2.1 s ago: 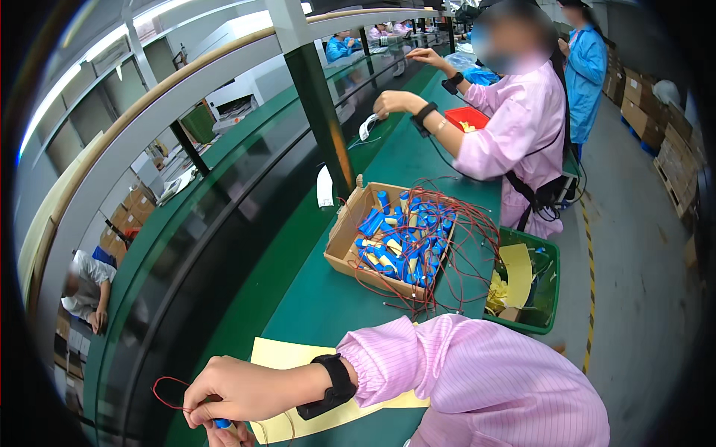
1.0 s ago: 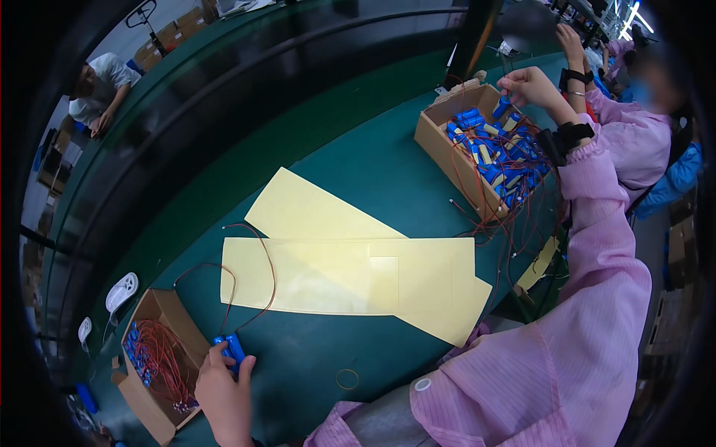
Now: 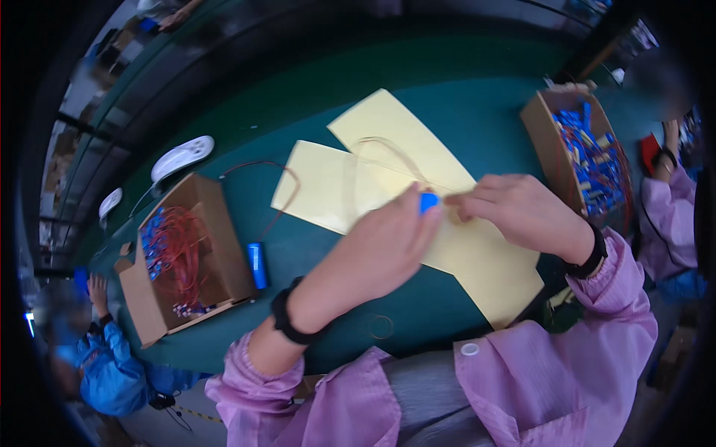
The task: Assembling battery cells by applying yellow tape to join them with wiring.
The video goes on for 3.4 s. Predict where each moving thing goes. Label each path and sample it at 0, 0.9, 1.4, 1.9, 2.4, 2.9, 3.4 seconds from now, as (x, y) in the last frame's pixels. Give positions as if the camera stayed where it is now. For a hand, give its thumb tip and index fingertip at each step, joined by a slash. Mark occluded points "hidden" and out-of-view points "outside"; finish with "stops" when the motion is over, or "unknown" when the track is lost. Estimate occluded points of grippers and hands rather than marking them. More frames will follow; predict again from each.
blue battery cell with wires: (427, 203) (437, 161) (274, 104) (293, 96) (321, 90) (398, 106) (628, 94)
piece of yellow tape: hidden (574, 144) (334, 93) (321, 83) (482, 61) (582, 75) (630, 93)
left hand: (437, 210)/(421, 205) (441, 160)/(447, 144) (307, 122)/(272, 94) (327, 123)/(296, 78) (311, 99)/(349, 100) (383, 105)/(399, 112) (324, 253)/(351, 235)
right hand: (491, 217)/(474, 213) (573, 140)/(601, 110) (337, 77)/(402, 71) (328, 93)/(396, 55) (337, 78)/(314, 61) (380, 73)/(411, 91) (664, 74)/(642, 63)

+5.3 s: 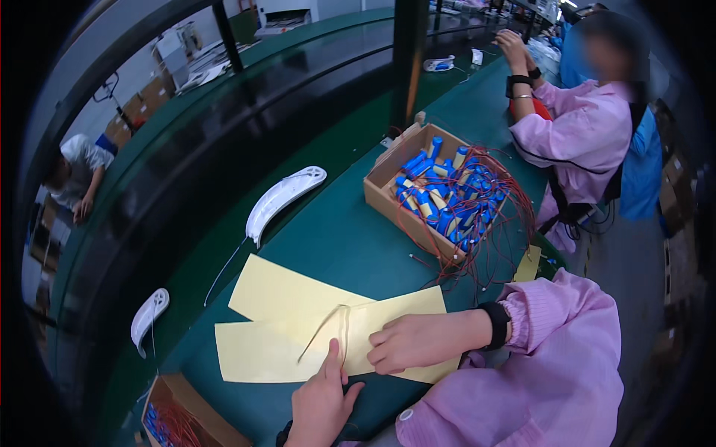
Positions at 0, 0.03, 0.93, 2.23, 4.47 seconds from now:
blue battery cell with wires: hidden hidden (242, 357) (221, 337) (249, 195)
piece of yellow tape: hidden hidden (273, 376) (217, 340) (258, 200)
left hand: (361, 385)/(336, 346) (360, 388)/(333, 345) (236, 363)/(225, 319) (224, 350)/(205, 311) (286, 419)/(266, 401)
right hand: (398, 369)/(401, 365) (397, 370)/(399, 365) (270, 369)/(260, 332) (223, 322)/(194, 306) (204, 114)/(231, 91)

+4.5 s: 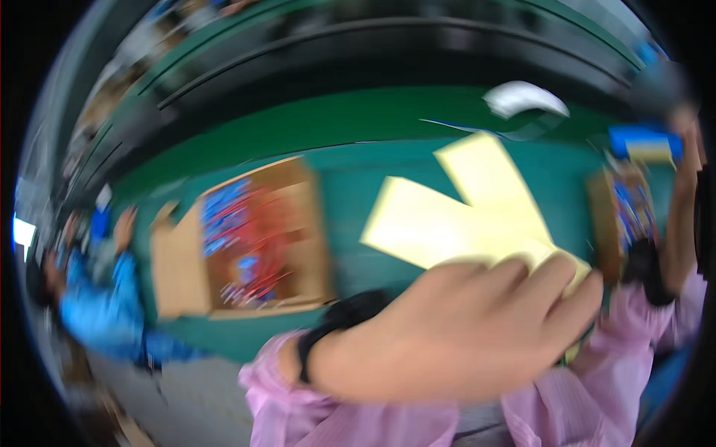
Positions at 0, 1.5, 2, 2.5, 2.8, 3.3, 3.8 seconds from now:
left hand: (533, 316)/(560, 285) (358, 304)/(373, 285) (250, 310)/(244, 292) (226, 300)/(237, 274) (243, 305)/(249, 265) (249, 298)/(248, 280) (220, 301)/(218, 279)

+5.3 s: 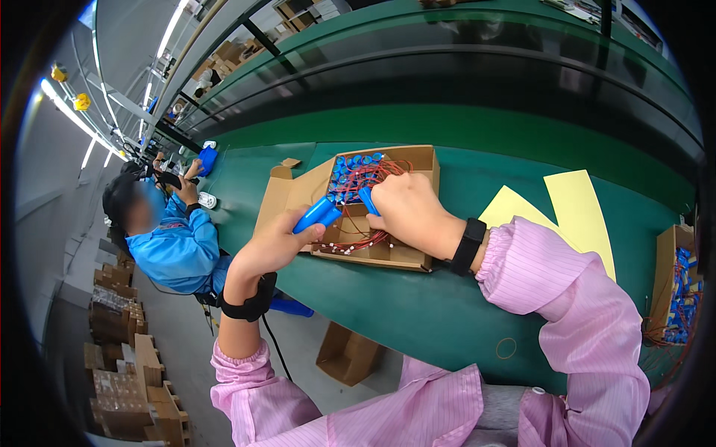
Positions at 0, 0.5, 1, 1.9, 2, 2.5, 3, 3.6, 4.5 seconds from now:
blue battery cell with wires: (312, 216) (254, 158) (91, 139) (541, 132) (550, 132) (547, 141) (557, 147) (507, 155) (479, 232)
blue battery cell with wires: (324, 221) (271, 159) (105, 122) (570, 143) (579, 145) (569, 151) (581, 162) (558, 193) hidden
blue battery cell with wires: (369, 201) (363, 164) hidden (592, 160) (594, 158) (576, 163) (588, 174) (564, 171) (546, 196)
left hand: (323, 228)/(320, 223) (275, 168)/(280, 158) (89, 133)/(111, 97) (556, 126)/(559, 134) (567, 131)/(571, 139) (562, 141)/(569, 157) (570, 158)/(568, 166) (518, 166)/(502, 164) (485, 246)/(466, 250)
right hand: (371, 218)/(390, 208) (375, 183)/(376, 165) unknown

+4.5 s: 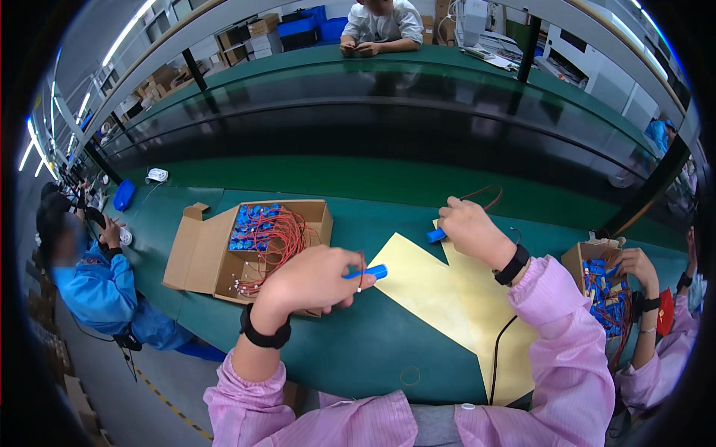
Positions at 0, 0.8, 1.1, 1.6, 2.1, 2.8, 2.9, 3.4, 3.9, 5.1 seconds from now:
blue battery cell with wires: (437, 235) (421, 287) (421, 287) (421, 287) (421, 287) (420, 282) (420, 281) (457, 259) (442, 243) (485, 263)
piece of yellow tape: hidden hidden hidden hidden hidden (563, 278) (546, 274) (531, 273) (471, 251) hidden
left hand: (372, 286)/(356, 290) (340, 296)/(362, 284) (423, 364)/(438, 345) (458, 372)/(473, 350) (465, 373)/(476, 352) (427, 291)/(404, 289) (433, 290)/(408, 286) (468, 270)/(468, 265) (456, 244)/(445, 243) (477, 282)/(481, 265)
right hand: (453, 232)/(450, 231) (461, 267)/(440, 261) (556, 298)/(539, 285) (509, 361)/(500, 354) (509, 359)/(502, 356) (557, 289)/(589, 260) (543, 287)/(577, 246) (526, 286)/(552, 246) (470, 244)/(494, 244) (502, 274)/(495, 242)

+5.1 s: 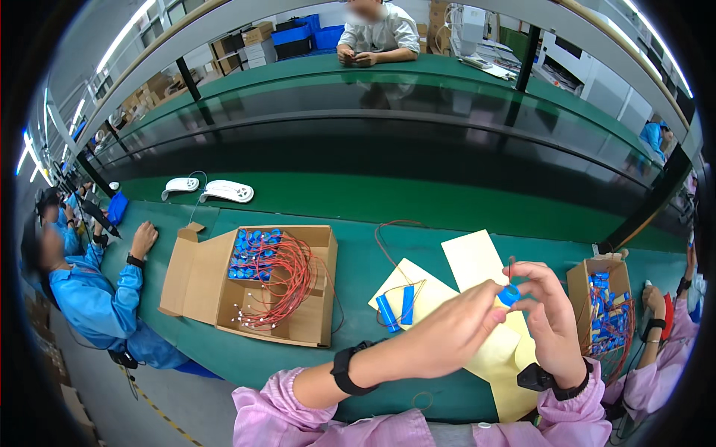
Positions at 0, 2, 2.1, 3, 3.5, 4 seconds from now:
blue battery cell with wires: (408, 305) (408, 305) (408, 305) (408, 305) (387, 301) (469, 233)
piece of yellow tape: hidden hidden hidden (551, 361) (582, 325) (612, 276)
left hand: (500, 313)/(501, 295) (462, 355)/(465, 339) (467, 357)/(473, 340) (492, 354)/(522, 342) (417, 299)/(408, 290) (465, 231)/(462, 223)
right hand: (529, 309)/(518, 274) (633, 284)/(640, 294) (631, 286)/(635, 291) (565, 372)/(567, 368) unknown

